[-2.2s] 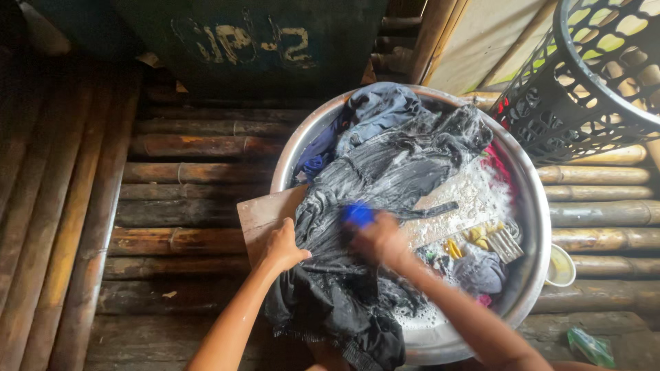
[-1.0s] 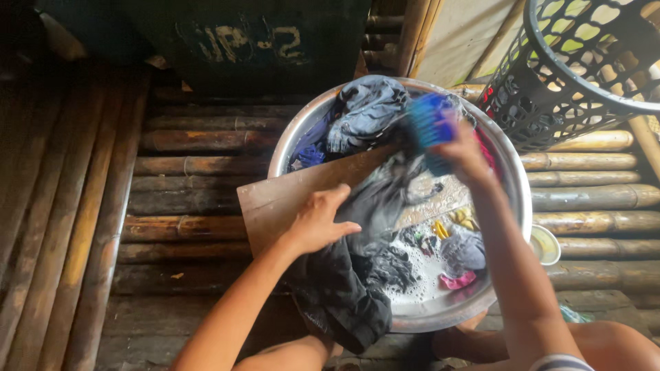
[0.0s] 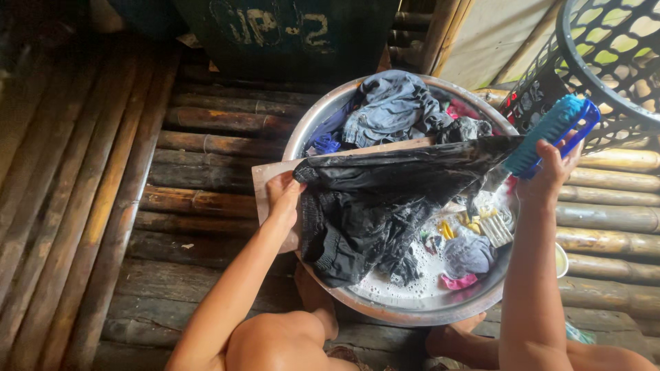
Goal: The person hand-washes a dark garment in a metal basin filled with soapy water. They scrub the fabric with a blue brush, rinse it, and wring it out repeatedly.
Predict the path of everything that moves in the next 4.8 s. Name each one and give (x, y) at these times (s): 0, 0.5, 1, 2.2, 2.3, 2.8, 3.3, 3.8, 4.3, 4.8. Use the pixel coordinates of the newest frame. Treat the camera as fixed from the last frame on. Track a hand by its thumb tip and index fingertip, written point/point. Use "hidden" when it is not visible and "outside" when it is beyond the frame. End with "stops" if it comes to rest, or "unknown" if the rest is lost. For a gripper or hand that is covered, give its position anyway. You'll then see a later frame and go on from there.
dark gray shorts: (387, 201) (393, 202) (402, 203) (411, 188) (406, 190) (405, 191) (403, 190) (403, 195) (407, 197) (380, 181)
blue scrub brush: (553, 136) (538, 145) (540, 115) (320, 196) (369, 167) (388, 149) (415, 170) (401, 157) (486, 162) (434, 174)
left hand: (301, 174)/(302, 170) (341, 201)/(350, 193) (316, 223)/(302, 226) (315, 205)/(310, 192) (314, 211)/(306, 196) (315, 215)/(301, 195) (315, 215)/(304, 195) (315, 215)/(302, 195) (353, 223)/(341, 174) (321, 195)/(305, 175)
right hand: (541, 145)/(558, 126) (527, 151)/(552, 141) (520, 128)/(540, 112) (331, 210)/(320, 190) (373, 189)/(362, 170) (383, 173)/(393, 169) (403, 194)/(410, 194) (393, 181)/(393, 166) (479, 168)/(493, 170) (459, 184)/(436, 164)

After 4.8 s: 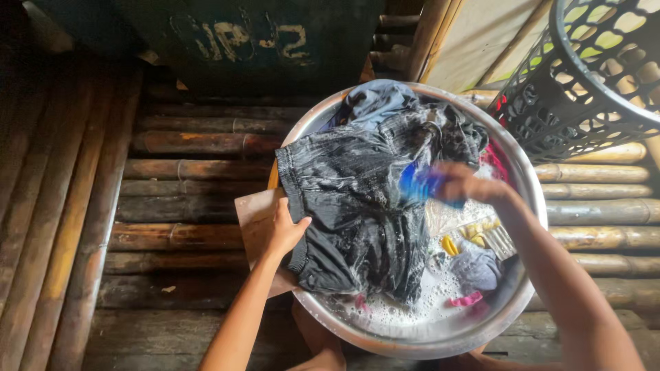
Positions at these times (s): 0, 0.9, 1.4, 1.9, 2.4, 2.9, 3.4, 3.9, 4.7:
dark gray shorts: (371, 196) (374, 183) (374, 178) (370, 185) (374, 186) (366, 193) (371, 210) (356, 181) (358, 185)
blue scrub brush: (428, 185) (312, 208) (312, 214) (299, 223) (328, 226) (447, 229) (521, 189) (443, 226) (438, 228)
left hand: (309, 215)/(290, 195) (290, 235)/(283, 235) (288, 242)/(282, 242) (286, 243)/(279, 246) (286, 241)/(280, 242) (312, 245)/(312, 241) (248, 191)/(260, 190) (243, 215)/(224, 217) (247, 219)/(236, 217)
right hand: (455, 195)/(429, 174) (320, 237)/(308, 212) (330, 231)/(319, 216) (321, 244)/(309, 228) (352, 237)/(346, 221) (444, 233)/(464, 225) (507, 199)/(517, 182) (442, 217)/(446, 228) (416, 240)/(442, 223)

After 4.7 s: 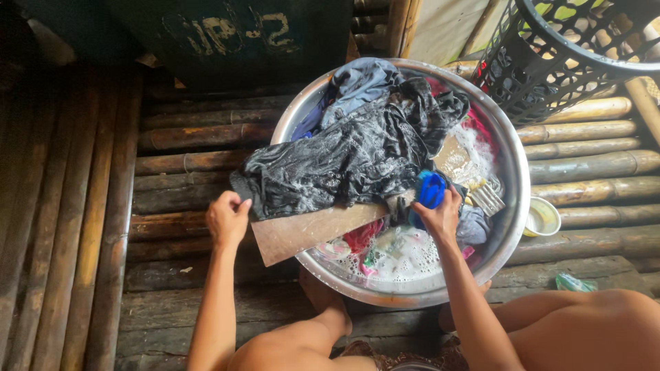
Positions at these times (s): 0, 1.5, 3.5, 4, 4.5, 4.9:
dark gray shorts: (351, 160) (338, 103) (363, 150) (361, 151) (368, 157) (370, 159)
blue scrub brush: (430, 194) (456, 49) (415, 144) (434, 142) (474, 140) (310, 206)
left hand: (249, 201)/(239, 200) (183, 65)/(189, 71) (300, 226)/(294, 233) (300, 228)/(293, 236) (303, 225)/(304, 219) (297, 226)/(291, 231)
right hand: (411, 207)/(434, 189) (452, 65)/(466, 48) (396, 160)/(396, 147) (415, 158)/(420, 142) (453, 152)/(473, 149) (330, 222)/(323, 207)

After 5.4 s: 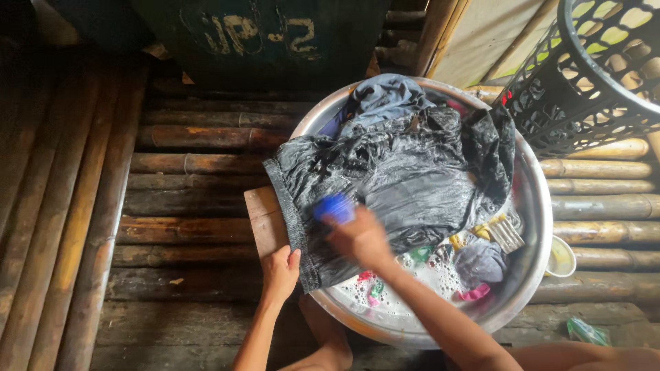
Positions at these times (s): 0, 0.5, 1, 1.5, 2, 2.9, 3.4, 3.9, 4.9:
dark gray shorts: (392, 191) (394, 191) (392, 189) (385, 190) (382, 185) (384, 193) (373, 205) (386, 198) (378, 187)
blue scrub brush: (334, 210) (319, 208) (332, 214) (500, 172) (479, 194) (457, 226) (470, 192) (540, 115) (484, 182)
left hand: (298, 247)/(290, 260) (299, 251)/(292, 261) (296, 251)/(290, 263) (311, 237)/(300, 238) (420, 156)/(422, 148) (386, 157)/(372, 146) (295, 198)/(289, 186) (327, 161)/(321, 155) (356, 247)/(354, 238)
right hand: (355, 225)/(354, 213) (336, 227)/(331, 210) (351, 228)/(345, 211) (496, 172)/(513, 164) (474, 193)/(495, 202) (472, 228)/(454, 213) (461, 203)/(455, 199) (520, 141)/(548, 134) (472, 188)/(480, 182)

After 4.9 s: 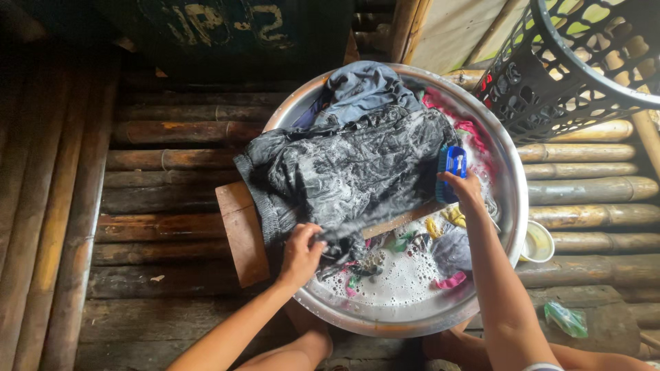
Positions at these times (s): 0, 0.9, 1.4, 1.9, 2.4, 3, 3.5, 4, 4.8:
blue scrub brush: (452, 171) (395, 261) (341, 209) (332, 225) (329, 208) (346, 168) (351, 174) (332, 195) (471, 164)
left hand: (321, 241)/(319, 233) (318, 253)/(313, 234) (311, 251)/(306, 242) (304, 255)/(298, 249) (306, 250)/(306, 232) (316, 239)/(291, 198) (314, 242)/(292, 200) (313, 242)/(294, 200) (310, 243)/(293, 207)
right hand: (440, 177)/(449, 172) (410, 276)/(402, 256) (359, 223)/(359, 209) (358, 224)/(363, 221) (351, 208)/(356, 196) (350, 198)/(346, 180) (361, 199)/(354, 183) (353, 204)/(352, 189) (454, 171)/(458, 155)

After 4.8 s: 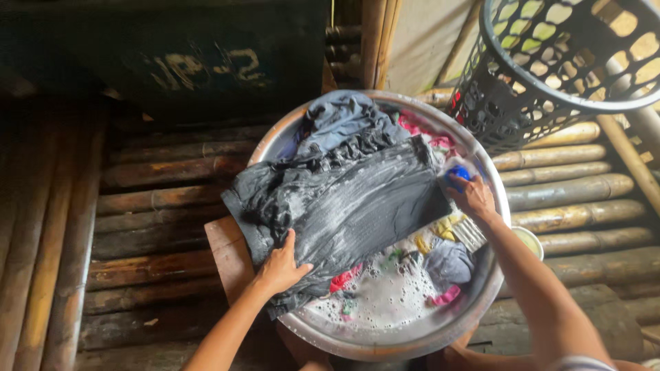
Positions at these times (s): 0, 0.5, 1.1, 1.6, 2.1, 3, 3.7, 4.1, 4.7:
dark gray shorts: (335, 211) (343, 207) (339, 211) (358, 222) (356, 236) (355, 226) (368, 231) (362, 239) (416, 236)
blue scrub brush: (458, 178) (385, 316) (385, 316) (385, 316) (385, 316) (385, 316) (385, 316) (385, 316) hidden
left hand: (307, 263)/(289, 229) (247, 223)/(241, 216) (269, 207)/(271, 203) (295, 216)/(300, 212) (306, 219)/(290, 200) (293, 208)/(298, 194) (323, 233)/(323, 208) (317, 219)/(311, 202) (401, 299)/(401, 279)
right hand: (443, 186)/(446, 170) (355, 296)/(347, 276) (407, 195)/(410, 178) (366, 190)/(362, 188) (344, 229)/(352, 219) (390, 221)/(384, 197) (400, 200)/(397, 185) (374, 233)/(376, 216) (425, 191)/(422, 183)

